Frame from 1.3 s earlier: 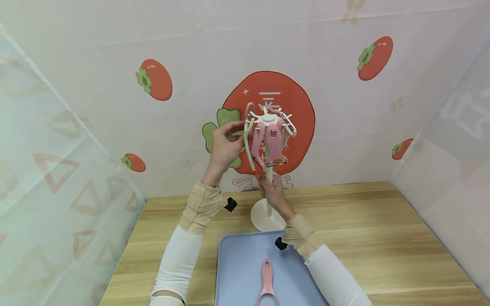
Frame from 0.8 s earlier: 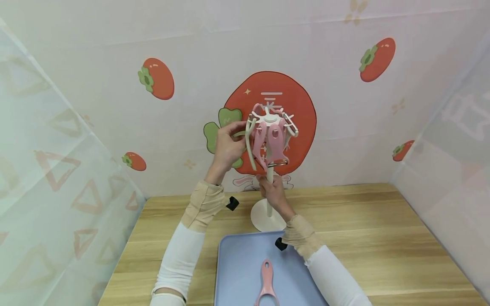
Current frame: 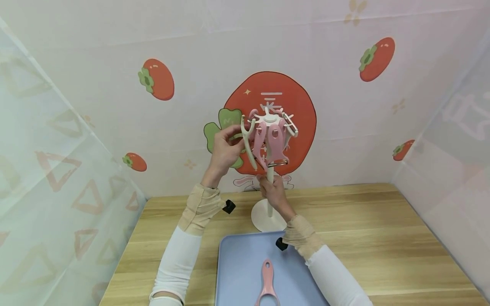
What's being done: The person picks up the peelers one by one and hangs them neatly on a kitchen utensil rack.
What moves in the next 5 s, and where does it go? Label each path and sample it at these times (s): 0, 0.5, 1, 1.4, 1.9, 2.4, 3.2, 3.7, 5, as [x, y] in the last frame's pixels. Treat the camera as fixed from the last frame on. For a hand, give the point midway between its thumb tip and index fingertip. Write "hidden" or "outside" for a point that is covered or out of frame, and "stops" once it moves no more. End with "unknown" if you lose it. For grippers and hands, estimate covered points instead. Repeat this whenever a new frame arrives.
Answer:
pink peeler: [253, 121] [254, 134] hidden hidden hidden hidden hidden hidden hidden
left hand: [246, 133] [248, 137] [246, 143] [242, 157] [245, 181] [250, 210] [258, 267] [264, 282] [258, 287]

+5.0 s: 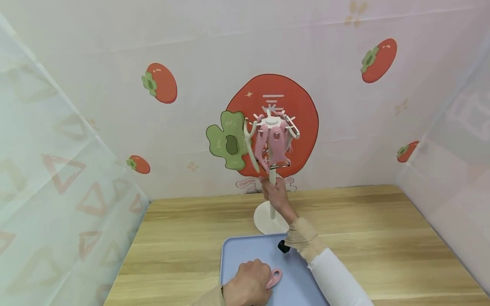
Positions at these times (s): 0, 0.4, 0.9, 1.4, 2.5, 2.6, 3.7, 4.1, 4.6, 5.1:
pink peeler: [273, 280] [272, 270] [268, 247] [261, 239] [250, 195] [248, 189] [232, 135] [233, 129] [243, 119] [255, 110]
left hand: [261, 289] [261, 278] [265, 256] [261, 244] [246, 193] [244, 188] [226, 134] [228, 127] [239, 119] [249, 117]

